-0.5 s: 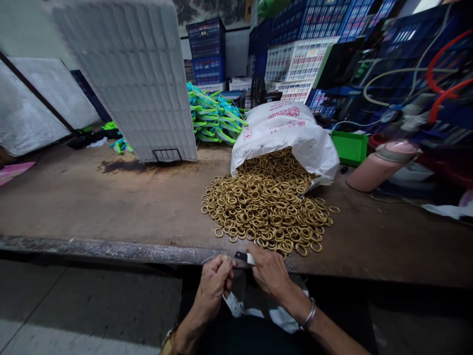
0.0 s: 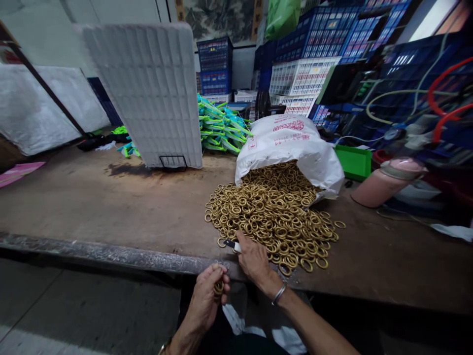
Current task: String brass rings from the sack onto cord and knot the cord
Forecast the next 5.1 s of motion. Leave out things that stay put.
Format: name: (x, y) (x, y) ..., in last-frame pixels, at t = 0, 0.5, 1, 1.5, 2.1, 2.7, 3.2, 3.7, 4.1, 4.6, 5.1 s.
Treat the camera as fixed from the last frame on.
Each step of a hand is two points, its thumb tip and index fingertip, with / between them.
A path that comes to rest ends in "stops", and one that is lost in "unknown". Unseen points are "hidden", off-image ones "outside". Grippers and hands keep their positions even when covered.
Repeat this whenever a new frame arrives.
white-handled knife: (236, 247) (246, 244) (259, 256) (265, 259) (266, 255) (251, 270) (251, 272) (247, 256) (240, 253) (239, 248) (246, 245)
handful of brass rings: (219, 287) (222, 279) hidden hidden (240, 285) hidden hidden (233, 289) (223, 278) (224, 280) (227, 281)
left hand: (224, 266)/(225, 271) (226, 255)/(226, 267) (245, 259)/(246, 265) (251, 263)/(250, 273) (246, 262)/(247, 268) (247, 263)/(246, 275) (248, 265)/(246, 277) (238, 263)/(242, 279) (223, 256)/(229, 268) (227, 259)/(228, 269) (235, 264)/(232, 264)
right hand: (246, 251)/(237, 236) (247, 246)/(241, 248) (247, 257)/(248, 269) (252, 257)/(257, 269) (253, 253)/(256, 268) (259, 277)/(247, 270) (257, 275)/(248, 270) (258, 263)/(248, 255) (252, 256)/(244, 248) (252, 251)/(245, 243) (257, 251)/(248, 235)

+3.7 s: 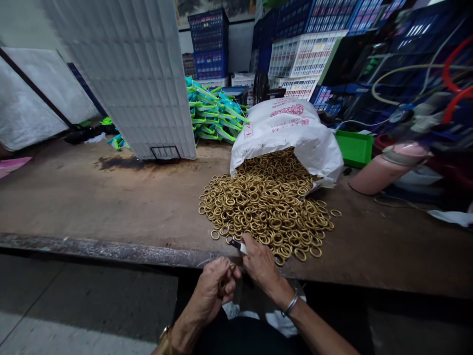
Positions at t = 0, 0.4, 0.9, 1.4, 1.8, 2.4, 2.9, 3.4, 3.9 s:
white-handled knife: (241, 248) (234, 244) (233, 240) (240, 237) (236, 227) (238, 223) (237, 227) (248, 235) (250, 241)
handful of brass rings: (224, 283) (214, 271) (216, 273) (219, 274) (216, 277) (219, 277) (220, 279) hidden hidden
left hand: (229, 257)/(233, 272) (214, 250)/(222, 261) (219, 253)/(221, 262) (227, 257)/(225, 257) (222, 252)/(221, 261) (228, 254)/(227, 259) (230, 255)/(226, 259) (234, 251)/(233, 242) (237, 259)/(242, 254)
right hand: (251, 254)/(242, 247) (246, 247)/(238, 239) (246, 242)/(239, 235) (251, 242)/(242, 227) (245, 231)/(239, 216) (249, 228)/(243, 223) (247, 230)/(241, 227) (238, 240)/(242, 244) (238, 247)/(244, 255)

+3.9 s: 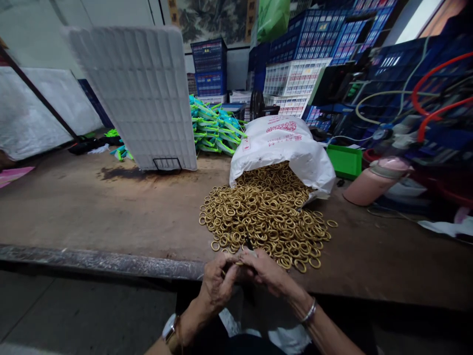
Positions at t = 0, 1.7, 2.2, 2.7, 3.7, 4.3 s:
white-handled knife: (250, 251) (249, 260) (241, 262) (243, 265) (254, 262) (244, 274)
brass ring: (239, 262) (253, 299) hidden hidden hidden hidden
left hand: (238, 269)/(243, 265) (253, 305)/(247, 313) unknown
right hand: (239, 257)/(244, 265) (259, 268)/(247, 259) (246, 267)/(241, 260) (252, 271)/(242, 262) (241, 262)/(244, 270) (252, 279)/(241, 275)

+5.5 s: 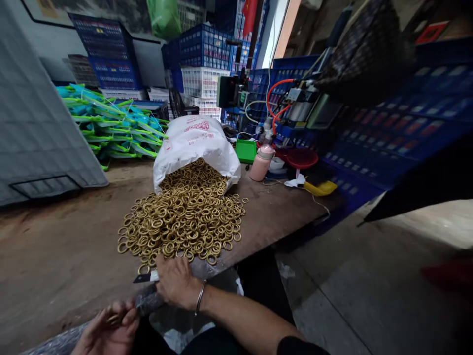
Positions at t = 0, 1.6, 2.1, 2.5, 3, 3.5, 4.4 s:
white-handled knife: (151, 276) (186, 258) (187, 262) (193, 259) (202, 261) (188, 282) (188, 283)
brass ring: hidden hidden (175, 271) (180, 269) (188, 273) (180, 276) (176, 280)
left hand: (117, 308)/(116, 311) (186, 276)/(176, 269) unknown
right hand: (159, 284)/(160, 266) (176, 266)/(182, 270) (177, 268)/(181, 273) (185, 264)/(187, 269) (193, 261)/(191, 270) (195, 285)/(184, 286) (192, 287)/(181, 288)

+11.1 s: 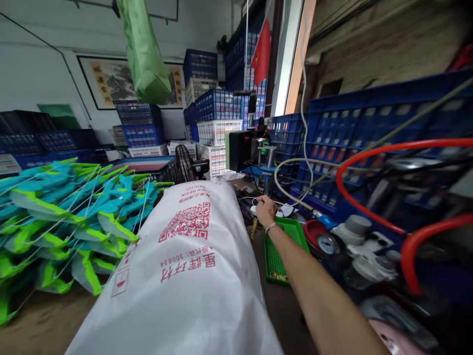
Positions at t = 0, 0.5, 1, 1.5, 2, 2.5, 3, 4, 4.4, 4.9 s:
white cord: (256, 204) (271, 208) hidden hidden hidden hidden hidden hidden hidden hidden
right hand: (261, 201)/(255, 199) (282, 196)/(279, 189) unknown

